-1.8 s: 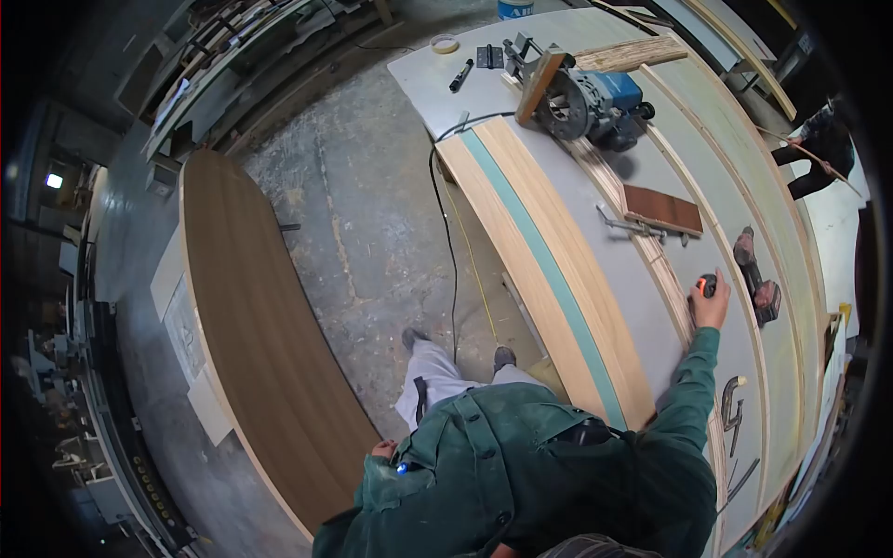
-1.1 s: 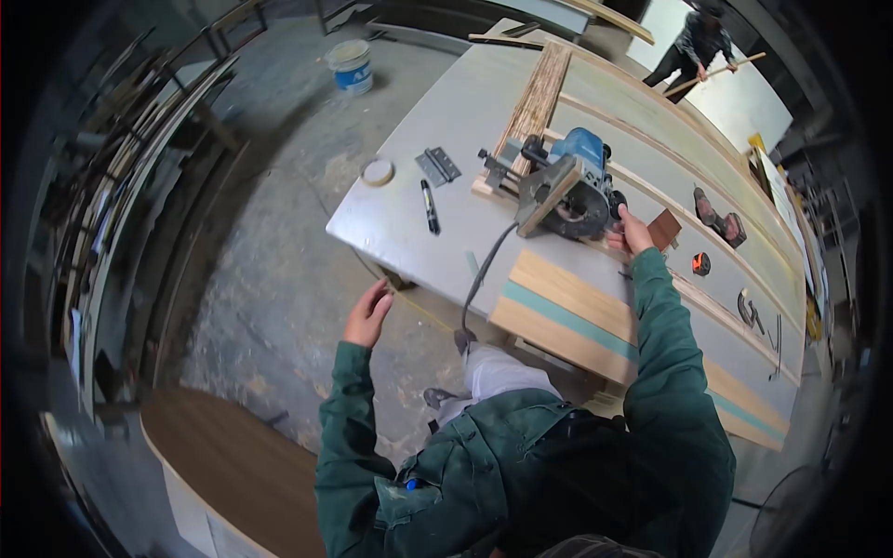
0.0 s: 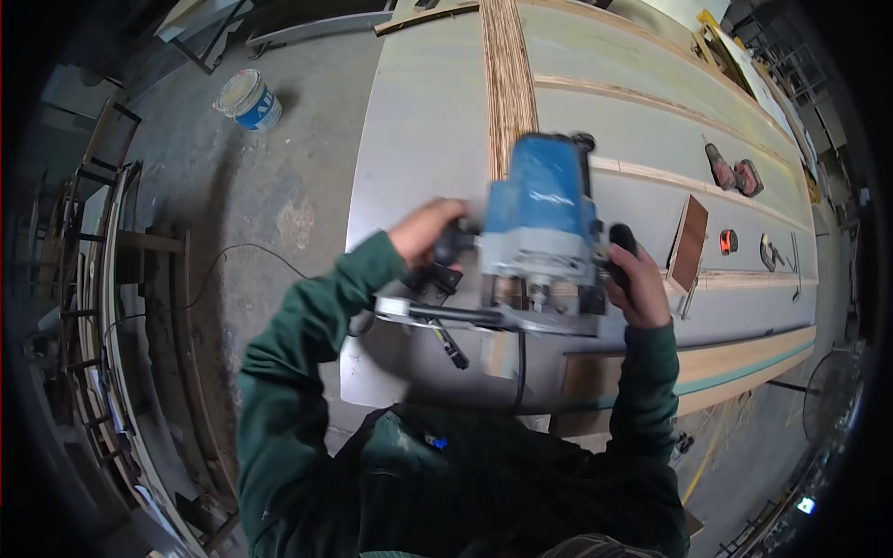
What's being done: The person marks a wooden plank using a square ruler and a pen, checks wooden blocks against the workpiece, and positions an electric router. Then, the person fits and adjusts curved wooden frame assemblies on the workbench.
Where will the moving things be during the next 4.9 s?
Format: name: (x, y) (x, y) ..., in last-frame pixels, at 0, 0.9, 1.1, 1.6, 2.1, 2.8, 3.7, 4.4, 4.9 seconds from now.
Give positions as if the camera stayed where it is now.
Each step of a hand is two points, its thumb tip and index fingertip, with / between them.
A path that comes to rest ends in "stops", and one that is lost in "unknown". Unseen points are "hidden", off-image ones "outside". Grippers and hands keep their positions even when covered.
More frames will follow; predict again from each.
blue electric router: (539, 230) (418, 191) (426, 191) (419, 188) (402, 171) (444, 180) (403, 227) (393, 179) (393, 179)
light wooden plank with green stripe: (705, 379) (705, 379) (705, 379) (705, 379) (700, 395) (691, 397) hidden hidden hidden
left hand: (465, 204)/(468, 214) (357, 175)/(367, 187) (344, 175)/(362, 181) (352, 193)/(383, 208) (291, 187)/(308, 197) (290, 245)/(327, 221) outside/(167, 538) (94, 498)/(94, 495) (45, 391)/(46, 391)
right hand: (615, 248)/(614, 252) (484, 187)/(484, 193) (491, 359)/(511, 336) (438, 416)/(444, 399) (595, 404)/(617, 393) (598, 392)/(619, 379) (365, 389)/(361, 368) (141, 352)/(133, 342) (87, 314)/(82, 309)

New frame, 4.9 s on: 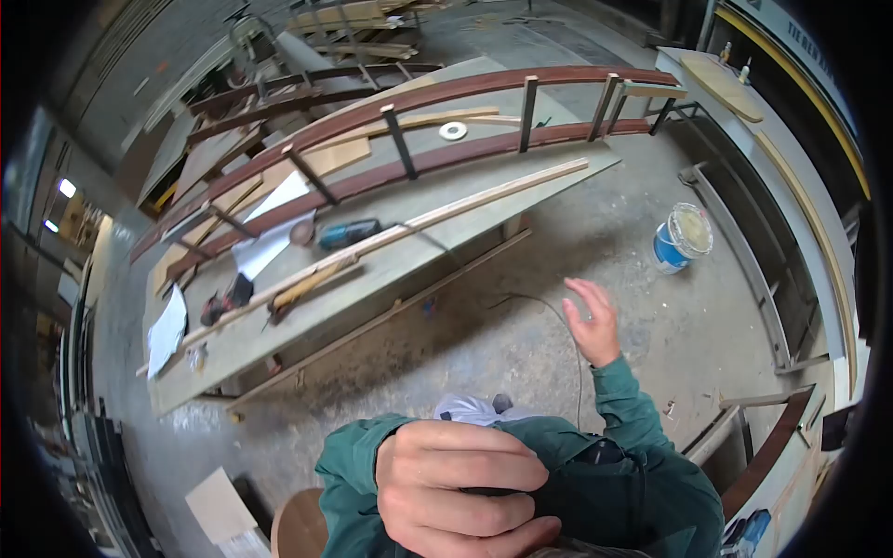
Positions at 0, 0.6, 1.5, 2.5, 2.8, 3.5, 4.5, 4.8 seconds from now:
curved dark wooden ladder frame with pale end block: (391, 139) (391, 139) (391, 139) (488, 116) (479, 109) (396, 187) (393, 133) (392, 141)
left hand: (542, 523)/(536, 521) (457, 112)/(468, 124) (674, 101)/(674, 96) (657, 77)/(643, 69) (655, 74)/(640, 66) (611, 67)/(624, 79) (552, 55)/(569, 63) (552, 70)/(562, 71)
right hand: (568, 305)/(570, 284) (589, 382)/(592, 387) (696, 298)/(695, 300) (676, 145)/(674, 147) (646, 109)/(642, 111) (600, 90)/(598, 93) (452, 80)/(453, 81) (435, 79)/(434, 82)

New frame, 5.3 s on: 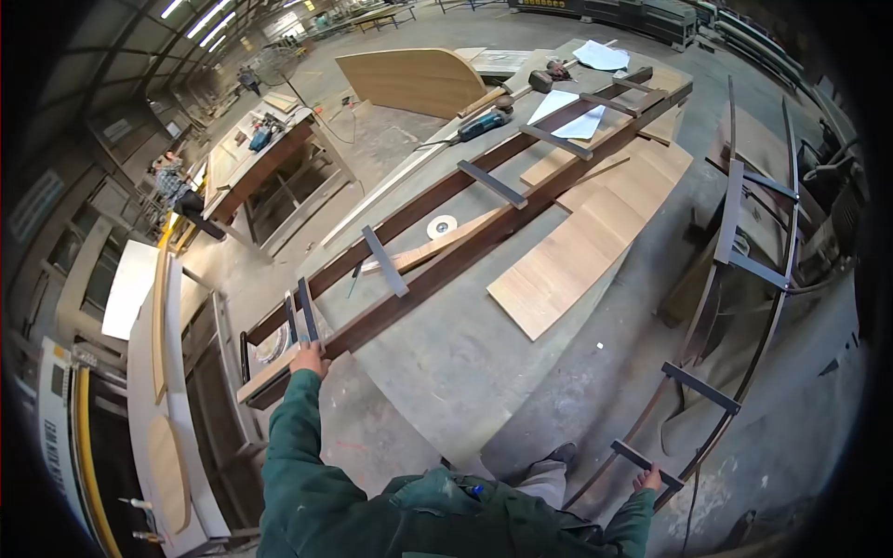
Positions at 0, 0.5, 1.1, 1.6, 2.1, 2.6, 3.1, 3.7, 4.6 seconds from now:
curved dark wooden ladder frame with pale end block: (488, 188) (385, 252) stops
curved dark wooden ladder frame with black crossbars: (714, 363) (714, 363) (705, 362) (716, 343) (699, 386) outside outside (188, 524) (104, 392)
left hand: (330, 365)/(319, 344) (433, 492)/(428, 480) (446, 496)/(442, 488) outside/(722, 534) (144, 524)/(189, 545) (383, 544)/(416, 545) outside (181, 545)/(196, 539) (95, 447)/(97, 421)
right hand: (657, 460)/(650, 464) (685, 431)/(701, 425) (700, 435)/(712, 424) (691, 442)/(718, 428) (673, 528)/(721, 503) unknown

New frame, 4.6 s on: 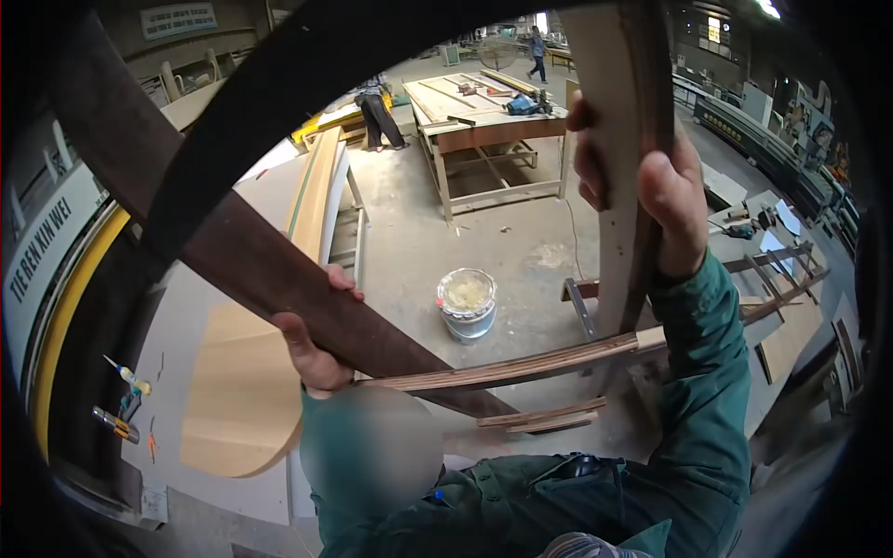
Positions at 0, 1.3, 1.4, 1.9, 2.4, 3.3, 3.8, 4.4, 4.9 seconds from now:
curved dark wooden ladder frame with black crossbars: (433, 209) (521, 71) (530, 72) (568, 52) (578, 52) (570, 57) (588, 54) (581, 57) (555, 74)
left hand: (272, 326)/(319, 254) (465, 81)/(459, 79) (477, 77)/(470, 75) (518, 73)/(518, 67) (537, 66)/(541, 60) (540, 63)/(539, 65) (566, 58)/(564, 65) (572, 57)/(569, 64) (549, 74)/(546, 78)
right hand: (663, 162)/(585, 93) (591, 47)/(571, 42) (611, 45)/(583, 39) (613, 61)/(609, 63) (623, 67)/(618, 65) (588, 62)/(587, 63) (610, 65)/(604, 67) (599, 68)/(593, 72) (570, 84)/(569, 85)

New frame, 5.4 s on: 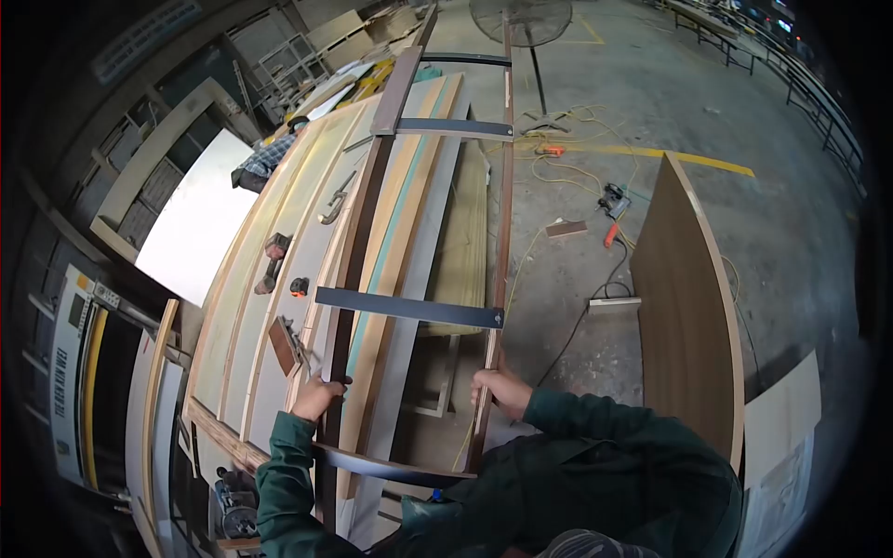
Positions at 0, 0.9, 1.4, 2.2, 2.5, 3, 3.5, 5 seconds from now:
curved dark wooden ladder frame with black crossbars: (416, 307) (405, 204) (406, 186) (404, 170) (400, 242) (392, 228) (367, 348) (392, 207)
left hand: (341, 387)/(346, 375) (354, 254)/(354, 248) (362, 216)/(359, 227) (373, 198)/(371, 202) (350, 238)/(335, 238) (406, 410)/(414, 409) (396, 378)/(398, 402) (369, 348)/(350, 379)
right hand: (474, 380)/(489, 343) (440, 241)/(447, 236) (433, 208)/(446, 209) (436, 182)/(433, 197) (436, 173)/(435, 187) (440, 176)/(441, 185) (433, 162)/(434, 174) (436, 162)/(438, 172)

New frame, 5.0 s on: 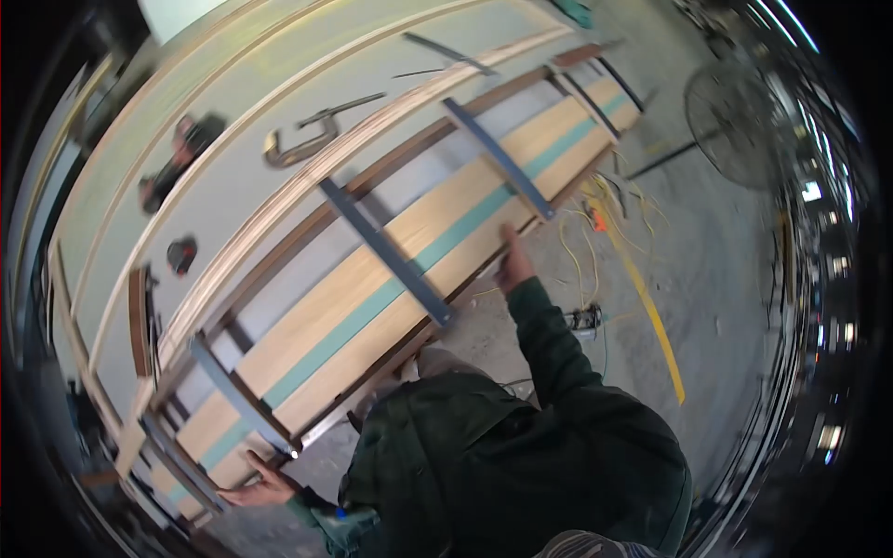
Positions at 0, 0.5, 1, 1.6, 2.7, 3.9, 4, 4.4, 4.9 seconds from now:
light wooden plank with green stripe: (391, 290) (387, 295) (363, 326) (418, 282) (456, 227) (466, 204) (465, 205) (466, 202) (461, 207)
curved dark wooden ladder frame with black crossbars: (391, 255) (387, 254) (402, 247) (395, 258) (401, 245) (464, 204) (466, 204) (464, 201) (454, 206)
left hand: (245, 450)/(217, 477) (300, 329)/(273, 314) (291, 327)/(272, 318) (295, 325)/(274, 314) (347, 342)/(308, 311) (375, 333)/(342, 307) stops
right hand: (509, 224)/(496, 225) (508, 228)/(495, 229) (505, 231)/(488, 231) (505, 223)/(490, 226) (505, 229)/(511, 238) (531, 213)/(527, 214) stops

